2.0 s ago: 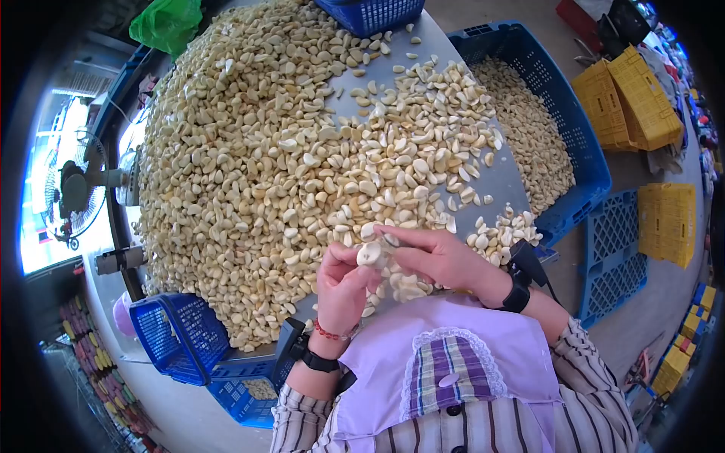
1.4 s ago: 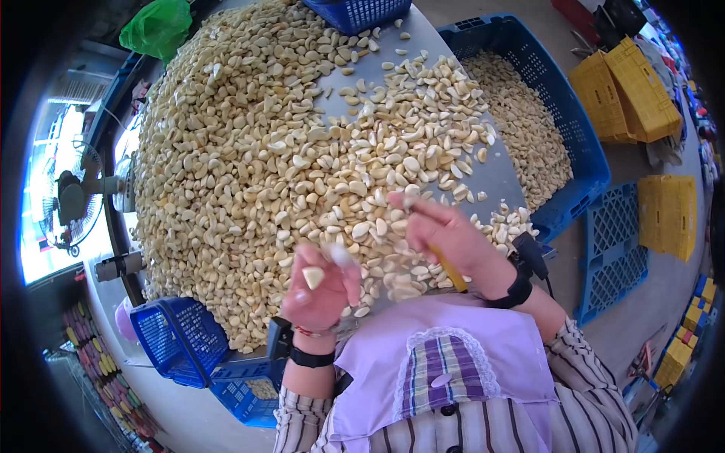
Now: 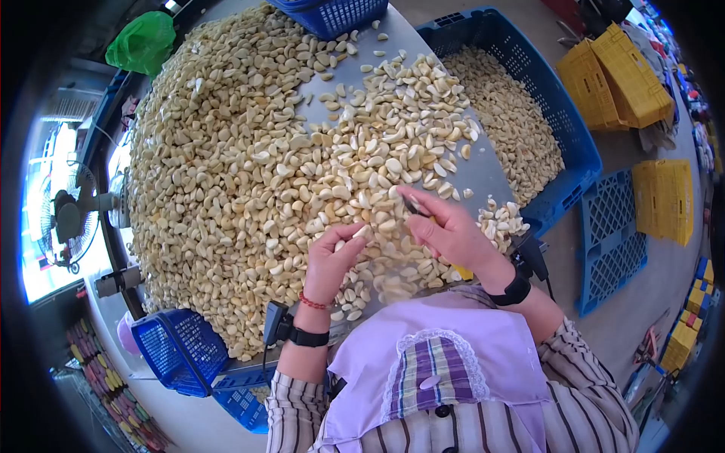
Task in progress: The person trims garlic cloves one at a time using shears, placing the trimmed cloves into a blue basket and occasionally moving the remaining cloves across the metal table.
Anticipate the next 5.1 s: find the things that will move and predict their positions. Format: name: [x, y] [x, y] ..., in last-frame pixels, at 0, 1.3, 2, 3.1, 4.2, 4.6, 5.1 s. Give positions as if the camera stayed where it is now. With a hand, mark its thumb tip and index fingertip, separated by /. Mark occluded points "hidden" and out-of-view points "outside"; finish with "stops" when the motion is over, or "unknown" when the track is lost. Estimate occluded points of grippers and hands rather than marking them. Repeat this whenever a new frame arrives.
yellow utility knife: [437, 236] [516, 190] [465, 215] [433, 225] [505, 206] [519, 198] [470, 212]
handful of peeled garlic cloves: [355, 236] hidden [357, 204] [390, 205] hidden hidden [407, 185]
left hand: [362, 241]/[362, 235] [469, 222]/[485, 207] [363, 193]/[365, 183] [379, 208]/[378, 208] [419, 174]/[418, 159] [440, 162]/[439, 159] [412, 186]/[412, 177]
right hand: [413, 219]/[403, 192] [529, 132]/[503, 121] [450, 170]/[436, 157] [413, 236]/[410, 182] [505, 159]/[490, 144] [523, 147]/[507, 133] [458, 188]/[445, 165]

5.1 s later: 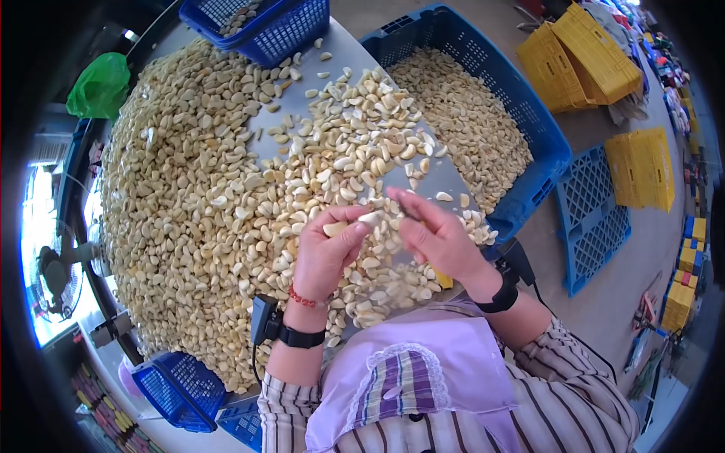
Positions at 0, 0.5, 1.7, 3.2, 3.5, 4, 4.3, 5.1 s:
yellow utility knife: [424, 242] [401, 264] [363, 288] [491, 214] [373, 288] [380, 297] [405, 269] [402, 277]
handful of peeled garlic cloves: [356, 223] [349, 249] [308, 283] hidden hidden hidden hidden hidden
peeled garlic clove: hidden hidden hidden hidden [317, 278] [294, 310] hidden hidden
left hand: [361, 224]/[360, 214] [357, 253]/[350, 246] [324, 277]/[317, 273] [312, 260]/[305, 249] [321, 289]/[311, 271] [299, 321]/[297, 303] [322, 272]/[319, 264] [329, 274]/[320, 265]
right hand: [408, 222]/[394, 195] [379, 259]/[359, 222] [340, 295]/[320, 258] [454, 167]/[462, 142] [356, 296]/[334, 245] [345, 291]/[324, 259] [376, 231]/[360, 217] [371, 252]/[360, 237]

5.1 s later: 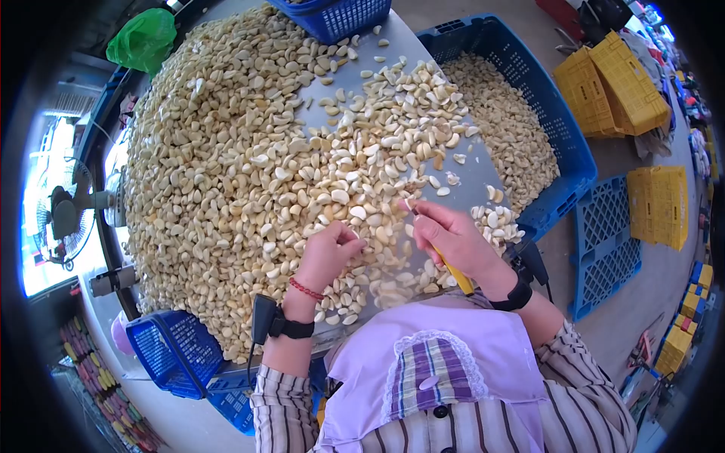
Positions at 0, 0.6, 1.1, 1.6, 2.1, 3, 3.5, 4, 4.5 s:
yellow utility knife: [442, 251] [402, 257] [402, 257] [438, 245] [432, 249] [406, 245] [444, 236] [475, 221] [512, 190]
handful of peeled garlic cloves: hidden [363, 238] [363, 237] [328, 233] [338, 230] [356, 224] [338, 218] [316, 159] hidden
left hand: [361, 246]/[353, 236] [356, 241]/[361, 229] [360, 244]/[359, 233] [317, 232]/[328, 231] [342, 196]/[337, 190] [345, 233]/[346, 228] [315, 202]/[331, 206] [308, 153]/[318, 149] [448, 223]/[446, 227]
right hand: [417, 221]/[404, 209] [385, 266]/[372, 221] [385, 265]/[369, 219] [418, 204]/[399, 193] [407, 215]/[394, 200] [387, 244]/[376, 203] [426, 194]/[411, 174] [475, 171]/[460, 157] [538, 131]/[502, 123]

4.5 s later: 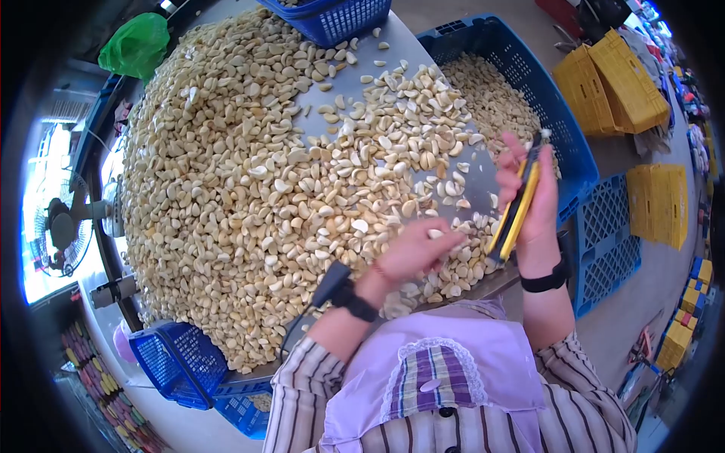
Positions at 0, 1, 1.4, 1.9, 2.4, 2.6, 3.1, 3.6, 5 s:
yellow utility knife: [518, 204] [490, 226] [469, 244] [445, 247] [540, 222] [535, 222] [540, 219] [490, 235] [419, 240]
handful of peeled garlic cloves: hidden hidden [363, 175] [399, 257] [414, 204] [419, 185] [407, 197] [394, 209] [358, 231]
left hand: [453, 236]/[451, 240] [356, 181]/[359, 169] [363, 184]/[362, 172] [396, 248]/[397, 246] [450, 193]/[445, 185] [424, 170]/[437, 176] [460, 185]/[466, 175] [408, 199]/[414, 202] [352, 230]/[356, 222]
right hand: [546, 144]/[509, 134] [498, 179]/[468, 178] [461, 203]/[445, 190] [424, 245]/[409, 213] [556, 177]/[539, 154] [550, 179]/[534, 159] [555, 175]/[539, 156] [487, 195]/[472, 173] [395, 250]/[390, 205]

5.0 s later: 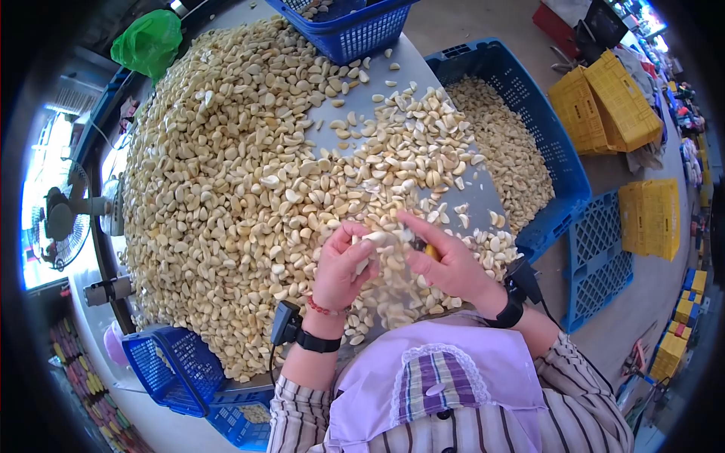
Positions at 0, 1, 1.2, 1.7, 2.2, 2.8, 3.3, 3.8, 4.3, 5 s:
yellow utility knife: [431, 250] [413, 287] [412, 291] [404, 303] [399, 291] [413, 278] [500, 199] [441, 246] [447, 258] [447, 257]
handful of peeled garlic cloves: [373, 241] [375, 286] [374, 284] [365, 295] [362, 283] hidden hidden hidden hidden hidden
left hand: [368, 240]/[371, 232] [372, 290]/[375, 271] [369, 294]/[372, 277] [357, 300]/[357, 291] [362, 291]/[355, 286] [132, 354]/[124, 355] [335, 291]/[340, 276] [325, 261]/[321, 253] [374, 255]/[366, 245] [335, 228]/[333, 220]
right hand: [409, 259]/[403, 218] [391, 296]/[384, 249] [391, 300]/[387, 247] [384, 317]/[365, 274] [380, 305]/[362, 263] [397, 289]/[393, 241] [491, 197]/[498, 176] [418, 234]/[415, 217] [425, 239]/[419, 228] [428, 231]/[417, 220]

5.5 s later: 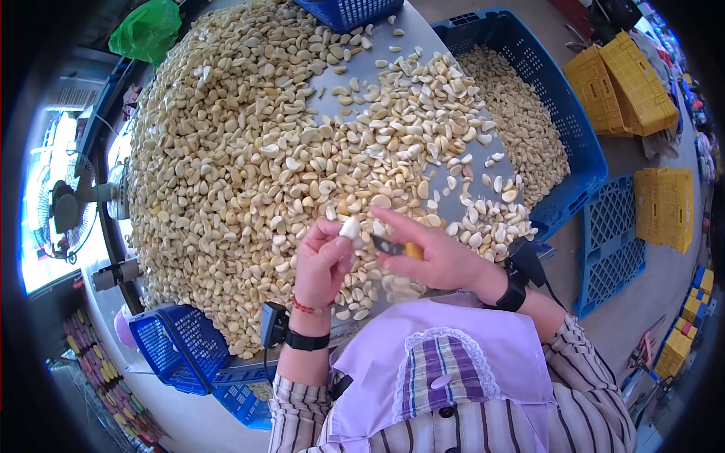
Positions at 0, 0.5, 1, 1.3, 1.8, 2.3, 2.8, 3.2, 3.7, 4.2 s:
yellow utility knife: [410, 250] [431, 255] [431, 237] [402, 262] [417, 253] [397, 254] [411, 252] [426, 245] [436, 242] [423, 216]
peeled garlic clove: [350, 229] [319, 249] hidden hidden hidden hidden hidden hidden hidden hidden
peeled garlic clove: hidden hidden [339, 227] [374, 247] hidden hidden hidden hidden hidden hidden
left hand: [343, 239]/[337, 231] [301, 244]/[308, 240] [340, 232]/[338, 230] [367, 254]/[363, 250] [305, 210]/[293, 202] [364, 255]/[355, 248] [275, 154]/[263, 145] [384, 216]/[385, 209] [307, 130]/[309, 123] [355, 186]/[358, 174]
right hand: [386, 264]/[374, 206] [403, 233]/[385, 204] [409, 237]/[399, 201] [383, 278]/[365, 226] [397, 244]/[380, 213] [380, 262]/[362, 221] [389, 244]/[372, 213] [406, 227]/[390, 199] [415, 218]/[399, 191] [403, 220]/[395, 178]

